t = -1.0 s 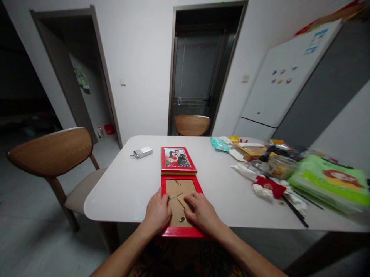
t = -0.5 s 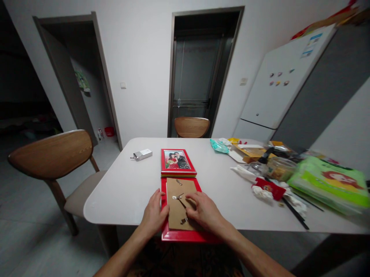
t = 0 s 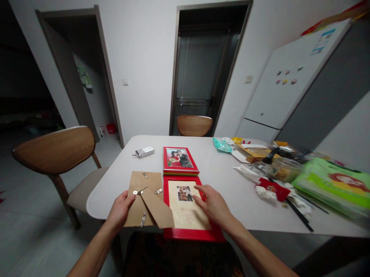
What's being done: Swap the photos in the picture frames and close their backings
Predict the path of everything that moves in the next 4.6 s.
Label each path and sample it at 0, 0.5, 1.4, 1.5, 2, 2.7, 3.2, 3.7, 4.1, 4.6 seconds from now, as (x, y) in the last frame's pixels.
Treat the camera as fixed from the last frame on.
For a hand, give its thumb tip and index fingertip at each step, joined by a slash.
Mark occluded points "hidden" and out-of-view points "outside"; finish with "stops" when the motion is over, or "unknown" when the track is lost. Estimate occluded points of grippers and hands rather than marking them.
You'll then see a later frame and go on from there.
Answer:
brown backing board: (146, 199) (143, 203) (138, 201) stops
purple wedding photo with cream backing card: (187, 204) (191, 204) (179, 187) (168, 197) (168, 201) (167, 199) (173, 189) (201, 203) (194, 200) (191, 202)
left hand: (138, 195)/(139, 194) (138, 201)/(135, 187) (182, 209)/(187, 189) (164, 206)/(164, 186) (152, 219)/(152, 202) (171, 230)/(177, 204) (167, 199)/(165, 184) (181, 226)/(179, 204) (188, 243)/(186, 215) (188, 241)/(187, 215)
right hand: (195, 195)/(193, 188) (208, 199)/(208, 187) (204, 194)/(204, 183) (207, 196)/(205, 187) (209, 198)/(209, 191) (177, 196)/(171, 191) (183, 193)/(180, 193) (208, 193)/(202, 182) (201, 188)/(198, 185) (199, 193)/(201, 190)

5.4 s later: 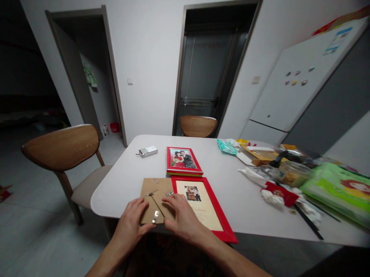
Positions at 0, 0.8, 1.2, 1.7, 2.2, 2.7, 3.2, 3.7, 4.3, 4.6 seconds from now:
brown backing board: (158, 200) (196, 204) (194, 205) (194, 205) (194, 205) (194, 205) (194, 205) (194, 205) (194, 205) (195, 209)
left hand: (152, 222)/(150, 204) (194, 233)/(192, 215) (196, 244)/(191, 218) (196, 243)/(189, 224) (195, 243)/(188, 227) (191, 244)/(185, 228) (191, 244)/(185, 230) (190, 246)/(185, 231) (189, 246)/(185, 231) (195, 255)/(192, 231)
right hand: (168, 220)/(162, 201) (209, 221)/(203, 212) (209, 201)/(206, 198) (209, 217)/(200, 210) (203, 242)/(195, 229) (194, 208)/(189, 203) (180, 198)/(180, 202) (183, 196)/(180, 197) (188, 181)/(189, 183) (205, 193)/(204, 188)

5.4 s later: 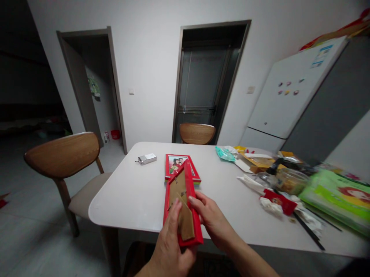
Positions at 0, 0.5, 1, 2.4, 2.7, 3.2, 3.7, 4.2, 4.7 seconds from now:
red picture frame: (183, 202) (160, 215) (168, 227) (135, 187) (205, 189) (232, 194) stops
purple wedding photo with cream backing card: hidden (161, 214) (169, 225) (135, 186) (206, 189) (232, 194) stops
red picture frame: (178, 163) (178, 163) (178, 163) (178, 163) (178, 163) (178, 163) (182, 161) (185, 169) (188, 198)
photo of couple with red dress: (177, 162) (177, 162) (177, 162) (177, 162) (177, 162) (177, 162) (182, 161) (185, 167) hidden
left hand: (187, 241)/(179, 203) (142, 227)/(131, 206) (149, 242)/(139, 221) (120, 201)/(115, 192) (190, 218)/(186, 199) (219, 212)/(219, 197) (175, 178)/(174, 168) (181, 184)/(181, 175) (174, 190)/(168, 177)
right hand: (188, 196)/(181, 192) (180, 228)/(180, 215) (189, 245)/(191, 224) (156, 197)/(158, 183) (231, 206)/(230, 193) (258, 206)/(255, 200) (204, 179)/(205, 176) (201, 173)/(201, 171) (186, 233)/(179, 214)

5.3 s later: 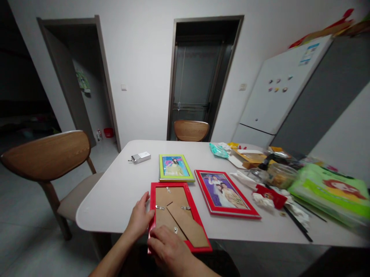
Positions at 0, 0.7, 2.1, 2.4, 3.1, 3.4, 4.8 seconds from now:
right hand: (150, 250)/(147, 246) (188, 205)/(185, 206) (262, 198)/(261, 192) (252, 191)/(249, 186) unknown

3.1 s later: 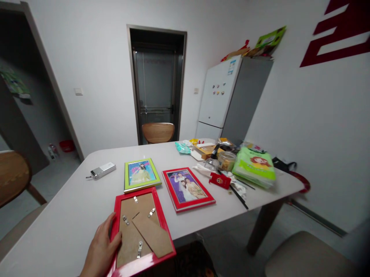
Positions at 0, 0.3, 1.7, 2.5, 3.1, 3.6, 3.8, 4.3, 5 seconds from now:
brown backing board: (139, 227) (137, 228) (143, 226) (141, 226) (100, 232) (125, 226) (121, 229) (80, 244) (80, 242)
cream paper sheet: hidden hidden hidden hidden (142, 227) (143, 207) (145, 224) (142, 226) (142, 219)
left hand: (118, 229)/(114, 215) (118, 228)/(114, 214) (119, 233)/(118, 214) (119, 228)/(118, 213) (84, 230)/(85, 231) (108, 224)/(113, 219) (106, 226)/(111, 223) (68, 239)/(70, 233) (116, 247)/(115, 222)

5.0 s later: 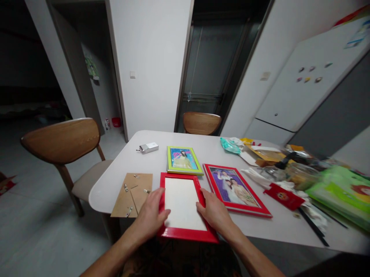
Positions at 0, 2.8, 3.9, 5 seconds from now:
red picture frame: (185, 205) (184, 192) hidden (187, 199)
cream paper sheet: (183, 203) (183, 203) (186, 190) hidden
left hand: (164, 209)/(164, 190) (178, 218)/(181, 204) (194, 220)/(189, 198) (149, 208)/(148, 194)
right hand: (200, 202)/(201, 189) (312, 187)/(308, 185) unknown

